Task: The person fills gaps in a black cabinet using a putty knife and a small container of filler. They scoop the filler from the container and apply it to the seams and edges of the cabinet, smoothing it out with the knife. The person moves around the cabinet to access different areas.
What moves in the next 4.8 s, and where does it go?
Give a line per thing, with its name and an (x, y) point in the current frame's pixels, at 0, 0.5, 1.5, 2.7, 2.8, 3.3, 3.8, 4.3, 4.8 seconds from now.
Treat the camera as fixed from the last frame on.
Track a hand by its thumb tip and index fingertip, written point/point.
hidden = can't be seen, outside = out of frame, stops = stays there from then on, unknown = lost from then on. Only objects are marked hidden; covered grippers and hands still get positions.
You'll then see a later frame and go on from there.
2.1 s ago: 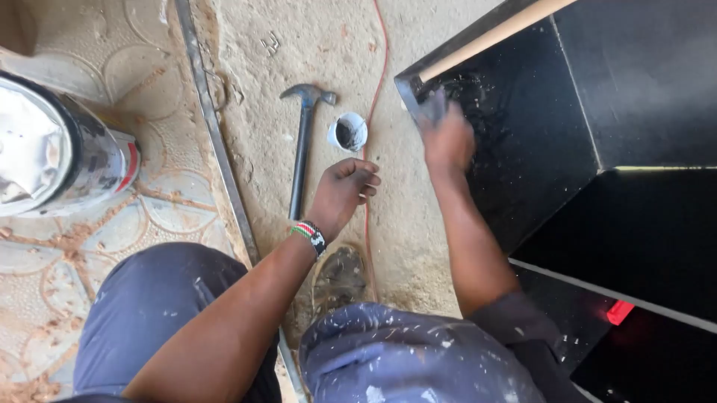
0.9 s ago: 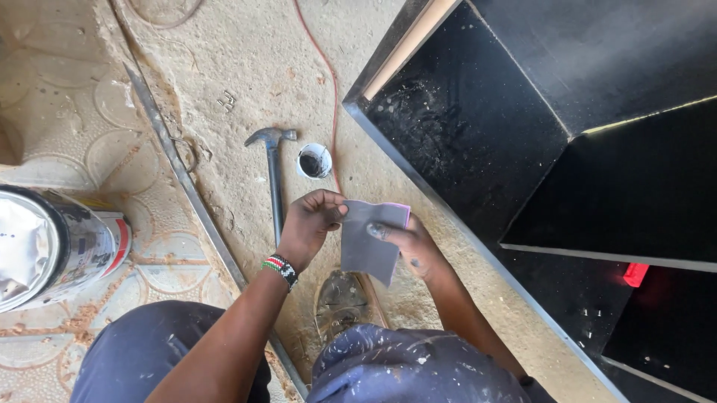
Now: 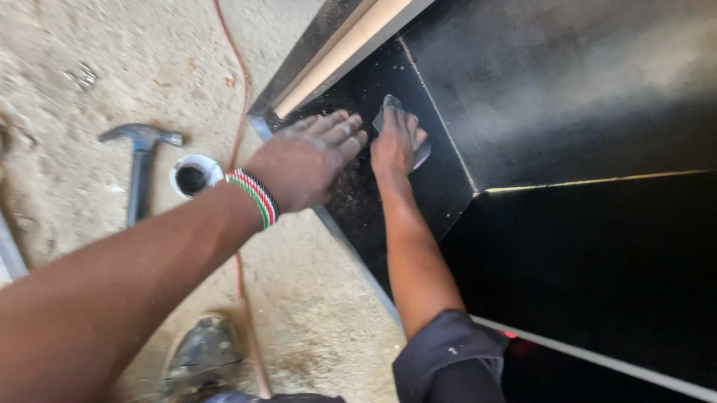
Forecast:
dark gray sandpaper sheet: (401, 132) (399, 100) (427, 106) (408, 118) (405, 128) (304, 265) stops
small white cup of filler: (196, 178) (196, 178) (196, 178) (196, 178) (196, 178) (196, 178) (166, 231) (157, 243) (183, 232)
small putty knife blade: hidden hidden hidden hidden hidden (257, 185) (181, 244) (129, 256) (167, 239)
left hand: (329, 179)/(358, 142) (340, 157)/(363, 138) (350, 144)/(371, 130) (326, 182)/(335, 155) (284, 190)/(292, 165) (78, 193)/(94, 180) (120, 204)/(156, 214) (121, 195)/(144, 235) (155, 191)/(168, 225)
right hand: (386, 132)/(387, 99) (390, 109)/(383, 81) (395, 94)/(393, 73) (396, 116)/(384, 91) (397, 130)/(390, 106) (244, 194)/(250, 186) (185, 255)/(185, 239) (147, 257)/(137, 255) (176, 248)/(180, 239)

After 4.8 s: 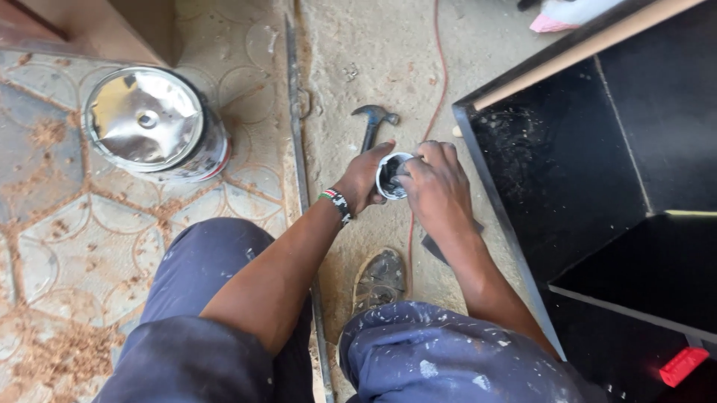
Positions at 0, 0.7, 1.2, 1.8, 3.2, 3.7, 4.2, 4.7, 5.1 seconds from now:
small white cup of filler: (394, 176) (428, 182) (430, 183) (429, 180) (430, 179) (424, 168) (422, 174) (425, 171) (425, 183)
small putty knife blade: (400, 171) (499, 143) (496, 120) (508, 123) (489, 119) (483, 139) (426, 177) (436, 171) (426, 185)
left hand: (394, 140)/(394, 166) (414, 160)/(422, 180) (416, 161)/(425, 179) (414, 156)/(422, 176) (415, 155)/(425, 173) (407, 145)/(419, 164) (414, 138)/(423, 156) (417, 137)/(425, 157) (414, 149)/(422, 167)
right hand: (403, 179)/(409, 173) (497, 142)/(497, 137) (495, 124)/(495, 122) (509, 126)/(508, 123) (492, 132)/(483, 121) (485, 145)/(477, 136) (436, 183)/(427, 193) (442, 169)/(439, 166) (433, 192)/(429, 194)

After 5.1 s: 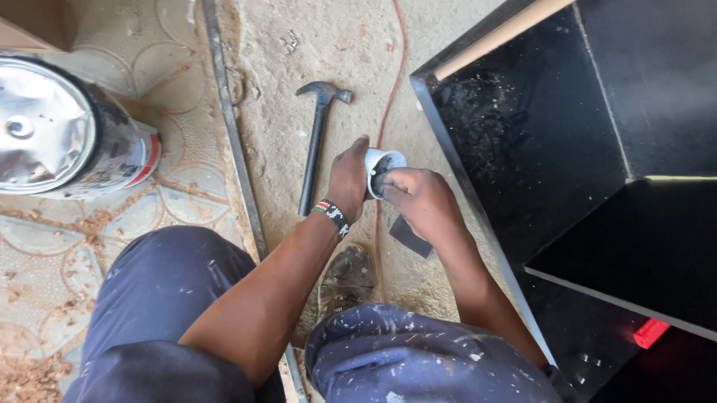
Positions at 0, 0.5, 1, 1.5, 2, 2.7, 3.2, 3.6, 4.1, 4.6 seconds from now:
small white cup of filler: (384, 172) (378, 169) (382, 169) (383, 172) (382, 173) (372, 167) (360, 177) (374, 175) stops
small putty knife blade: (382, 179) (467, 111) (449, 94) (446, 92) (465, 97) (444, 93) (466, 97) (456, 95) (468, 89) (454, 89)
left hand: (367, 136)/(379, 155) (359, 133)/(374, 152) (363, 133)/(377, 154) (365, 136)/(380, 156) (363, 136)/(378, 157) (351, 130)/(369, 151) (343, 138)/(361, 158) (358, 137)/(373, 156) stops
right hand: (390, 186)/(386, 188) (464, 115)/(464, 112) (451, 101)/(451, 96) (445, 98)/(441, 92) (466, 103)/(466, 99) (444, 106)/(440, 97) (468, 104)/(468, 98) (458, 108)/(450, 95) (460, 98)/(458, 89) (459, 106)/(451, 92)

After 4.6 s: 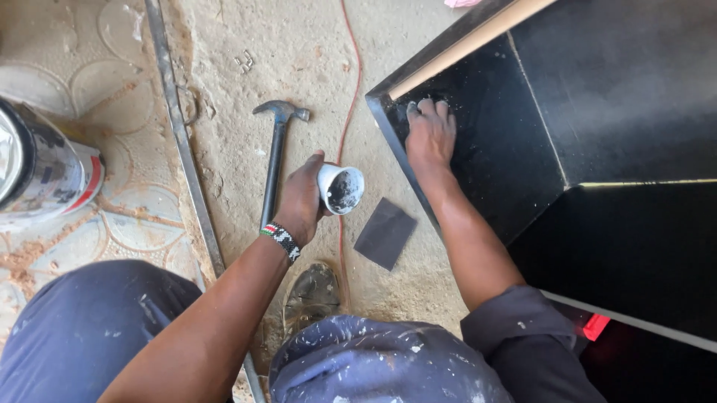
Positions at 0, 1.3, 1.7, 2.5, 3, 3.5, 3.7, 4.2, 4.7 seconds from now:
small white cup of filler: (341, 189) (351, 193) (352, 187) (361, 184) (369, 184) (371, 179) (373, 178) (374, 173) (378, 175)
small putty knife blade: (412, 109) hidden (358, 189) (363, 187) (380, 185) (391, 184) (393, 183) (389, 182) (395, 187)
left hand: (321, 152)/(339, 171) (341, 163)/(346, 186) (339, 158)/(347, 180) (349, 154)/(361, 181) (364, 156)/(367, 175) (364, 152)/(364, 168) (365, 152)/(365, 168) (384, 166)/(364, 163) (393, 171)/(368, 166)
right hand: (418, 124)/(410, 111) (362, 197)/(362, 210) (361, 201)/(368, 195) (368, 195)/(362, 183) (380, 190)/(383, 179) (389, 185)/(388, 176) (391, 187)/(393, 178) (392, 185)/(392, 176) (392, 193)/(391, 185)

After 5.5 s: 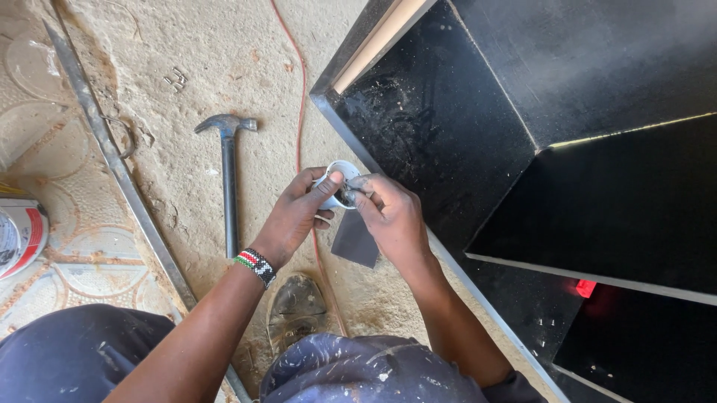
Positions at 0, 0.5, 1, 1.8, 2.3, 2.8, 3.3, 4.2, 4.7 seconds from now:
small white cup of filler: (339, 185) (338, 197) (398, 144) (446, 87) (433, 107) (446, 108) (445, 105) (431, 102) (442, 106)
small putty knife blade: (353, 187) (352, 201) (455, 94) (449, 33) (437, 41) (437, 38) (432, 40) (438, 37) (441, 44)
left hand: (339, 173)/(336, 178) (362, 222)/(341, 187) (400, 170)/(392, 135) (433, 97)/(435, 71) (421, 123)/(425, 84) (440, 130)/(436, 91) (447, 126)/(437, 93) (433, 132)/(433, 88) (448, 128)/(443, 95)
right hand: (357, 192)/(353, 186) (354, 201)/(350, 193) (452, 99)/(451, 84) (453, 31)/(453, 30) (436, 38)/(433, 31) (437, 36)/(433, 29) (432, 46)/(427, 30) (441, 51)/(434, 35) (440, 49)/(438, 29)

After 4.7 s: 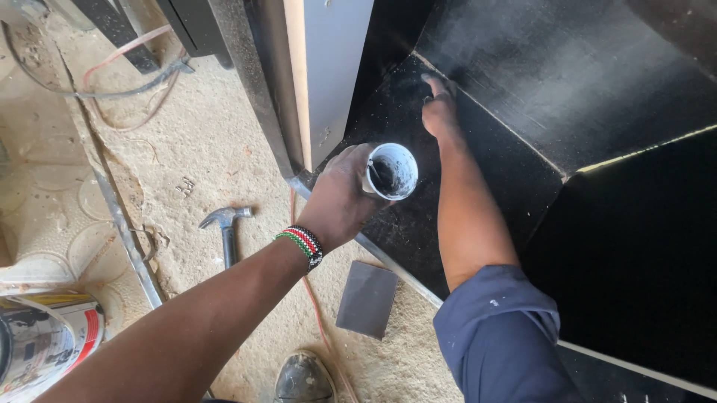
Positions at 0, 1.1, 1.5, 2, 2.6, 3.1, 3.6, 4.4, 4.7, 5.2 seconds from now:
small white cup of filler: (390, 171) (316, 261) (305, 310) (294, 322) (304, 314) (315, 287) (369, 180) (378, 182) (381, 186) (385, 166)
small putty knife blade: (429, 90) (381, 250) (327, 327) (299, 344) (338, 317) (402, 234) (424, 110) hidden hidden (429, 115)
left hand: (400, 193)/(390, 159) (326, 285)/(319, 237) (310, 334)/(307, 286) (302, 348)/(299, 301) (311, 343)/(302, 292) (319, 319)/(317, 264) (364, 207)/(362, 154) (365, 204)/(377, 157) (373, 208)/(382, 158) (381, 195)/(387, 139)
right hand: (428, 94)/(423, 77) (380, 250)/(384, 237) (328, 329)/(328, 317) (299, 344)/(309, 339) (328, 319)/(335, 308) (400, 233)/(396, 226) (422, 118)/(422, 95) (420, 114)/(418, 86) (430, 119)/(435, 78) (421, 113)/(428, 95)

